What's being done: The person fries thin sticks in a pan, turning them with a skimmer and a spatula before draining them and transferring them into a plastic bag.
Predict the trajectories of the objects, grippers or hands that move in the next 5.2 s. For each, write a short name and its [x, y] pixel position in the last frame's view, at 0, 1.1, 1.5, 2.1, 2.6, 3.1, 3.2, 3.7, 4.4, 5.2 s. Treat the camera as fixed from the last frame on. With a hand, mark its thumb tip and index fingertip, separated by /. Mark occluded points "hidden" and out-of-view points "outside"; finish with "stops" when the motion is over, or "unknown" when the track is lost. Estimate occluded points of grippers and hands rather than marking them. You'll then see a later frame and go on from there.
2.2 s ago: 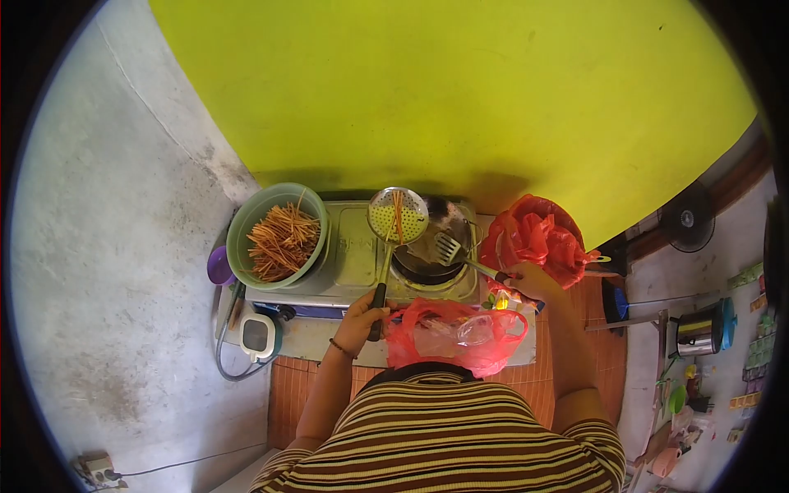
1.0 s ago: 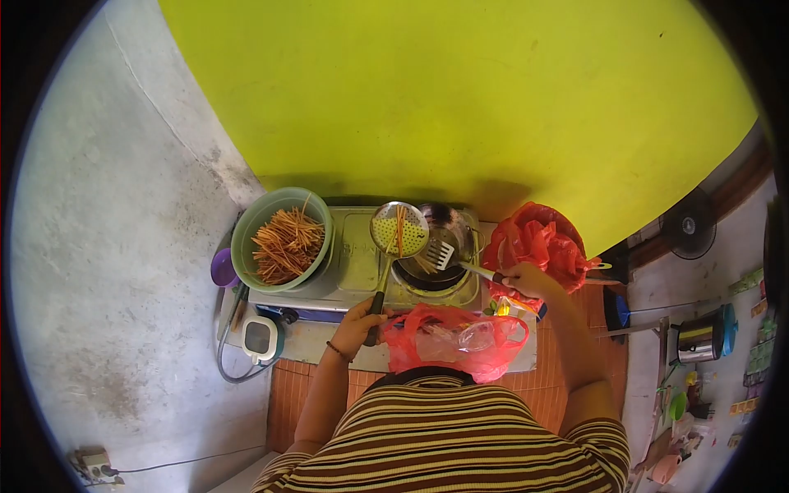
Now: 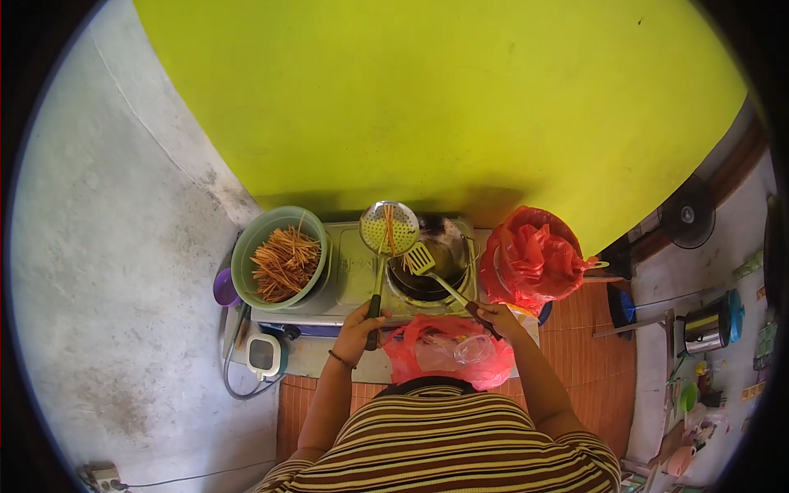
round metal skimmer with black handle: [386, 244] [409, 255] [418, 250] [408, 252] [416, 258] [420, 263] [421, 263] [415, 263] [419, 266] [419, 260]
slotted metal spatula: [435, 277] [456, 246] [441, 263] [414, 269] [414, 278] stops
clear plastic bag of raw sticks: [454, 351] [454, 351] [454, 351] [454, 351] [454, 351] [444, 348] [440, 349] [431, 352] [434, 352] [442, 352]
bunch of golden fried sticks: [388, 228] [413, 240] [417, 237] [405, 240] [416, 243] [421, 249] [422, 249] [416, 249] [420, 253] [419, 246]
left hand: [382, 317]/[386, 310] [416, 329]/[419, 323] [426, 327]/[429, 317] [421, 330]/[422, 312] [409, 340]/[413, 316] [408, 348]/[411, 322] [408, 348]/[411, 323] [404, 348]/[408, 325] [409, 350]/[412, 325] [413, 346]/[413, 321]
right hand: [479, 312]/[472, 305] [485, 309]/[484, 284] [461, 324]/[456, 297] [428, 333]/[427, 310] [453, 312]/[448, 307] [465, 347]/[461, 346] [458, 346]/[457, 345] [447, 352]/[449, 350] [450, 356]/[451, 355] [438, 361]/[439, 358]

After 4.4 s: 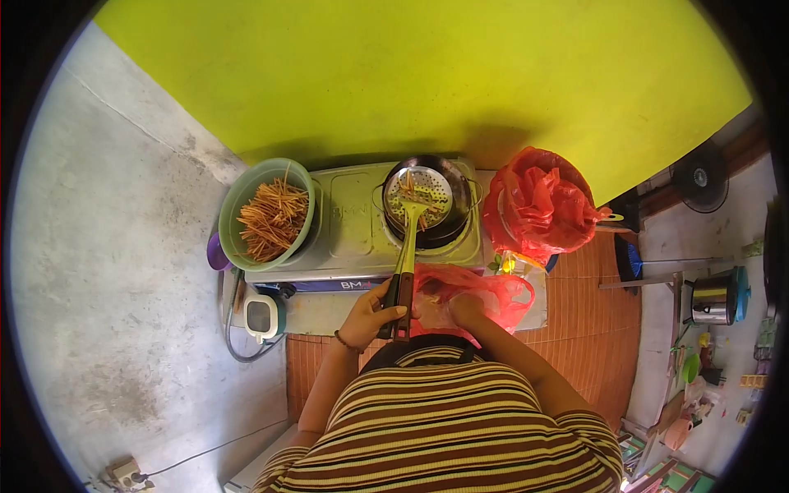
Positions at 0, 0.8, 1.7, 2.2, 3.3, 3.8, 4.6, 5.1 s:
round metal skimmer with black handle: [413, 214] [412, 207] [411, 211] [412, 207] [413, 195] [410, 197] [415, 201] [396, 197]
slotted metal spatula: [409, 239] [409, 234] [412, 235] [413, 231] [411, 220] [410, 223] [438, 224] [475, 226]
clear plastic bag of raw sticks: [435, 306] [442, 308] [459, 310] [462, 308] [441, 310] stops
bunch of golden fried sticks: [413, 200] [411, 192] [407, 195] [409, 191] [412, 178] [410, 182] [408, 190] [395, 183]
small bunch of pale raw sticks: hidden hidden hidden [495, 313] [465, 233] hidden hidden [439, 200]
left hand: [404, 311]/[408, 281] [408, 306]/[409, 277] [417, 303]/[415, 277] [418, 296]/[419, 275] [413, 297]/[412, 268] [412, 297]/[413, 269] [429, 297]/[428, 276] [412, 293]/[410, 277]
right hand: [453, 308]/[454, 307] [439, 314]/[440, 311] [450, 327]/[447, 312] [493, 315]/[491, 307] [472, 230]/[472, 224] [462, 223]/[463, 216] [451, 276]/[450, 272] [479, 276]/[481, 266]

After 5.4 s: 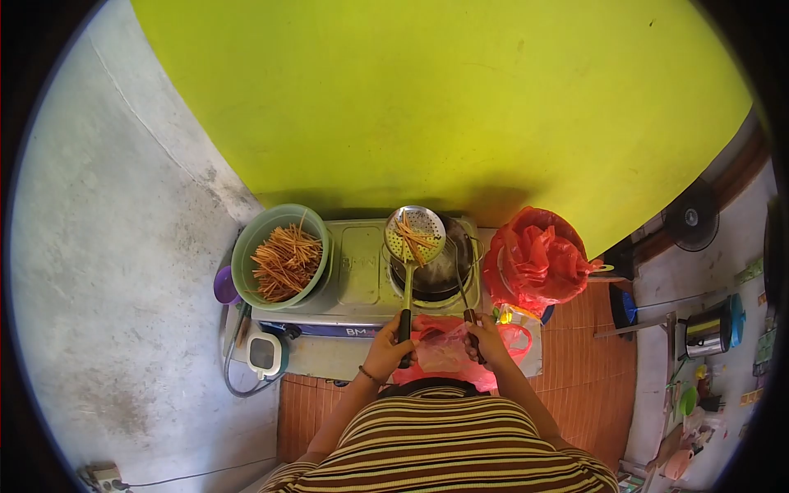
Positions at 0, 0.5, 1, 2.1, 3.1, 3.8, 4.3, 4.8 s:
slotted metal spatula: [460, 279] [464, 284] [476, 282] [449, 265] [476, 266] [453, 281] [466, 261] [470, 277]
left hand: [417, 341]/[417, 323] [414, 339]/[414, 319] [413, 342]/[409, 311] [395, 337]/[393, 305] [388, 339]/[384, 305] stops
right hand: [468, 324]/[468, 318] [475, 331]/[476, 325] [475, 333]/[478, 323] [466, 316]/[470, 289] [492, 313]/[492, 311] [478, 322]/[473, 324] [479, 311]/[484, 299] [488, 322]/[489, 301]

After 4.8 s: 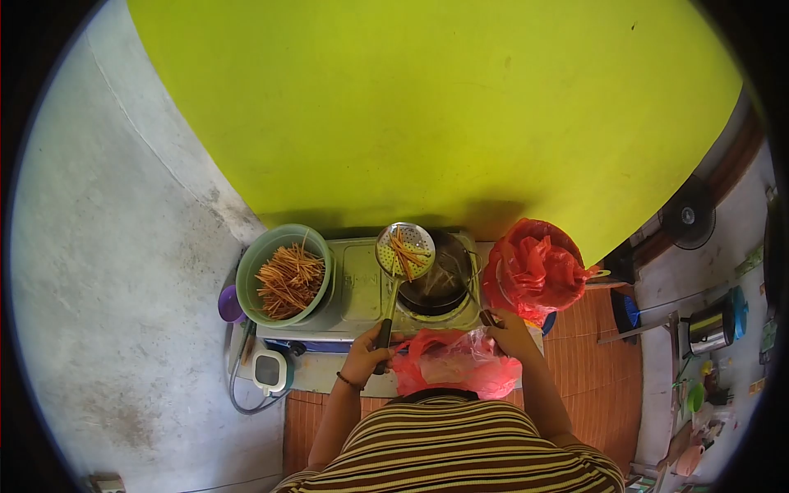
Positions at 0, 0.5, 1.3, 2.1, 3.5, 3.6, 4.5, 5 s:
round metal skimmer with black handle: [402, 266] [407, 268] [407, 263] [403, 263] [397, 268] [399, 270] [425, 274] [427, 274]
slotted metal spatula: [469, 290] [478, 286] [456, 289] [471, 294] [468, 274] [468, 266] [460, 268] [461, 269]
bunch of golden fried sticks: [404, 254] [408, 255] [409, 251] [406, 250] [397, 255] [400, 257] [430, 260] [432, 260]
small bunch of pale raw sticks: [445, 276] [445, 276] [436, 283] [439, 274] [456, 253] [455, 245] [436, 260] [438, 259]
left hand: [391, 353]/[390, 321] [398, 355]/[402, 331] [404, 357]/[399, 323] [398, 350]/[394, 320] [394, 350]/[392, 322] [398, 350]/[400, 330] [426, 351]/[430, 337] [432, 353]/[432, 336]
right hand: [488, 332]/[488, 312] [496, 325]/[495, 309] [482, 328]/[478, 311] [496, 315]/[488, 309] [500, 321]/[498, 303] [502, 318]/[501, 296] [493, 317]/[487, 295] [496, 322]/[489, 299]

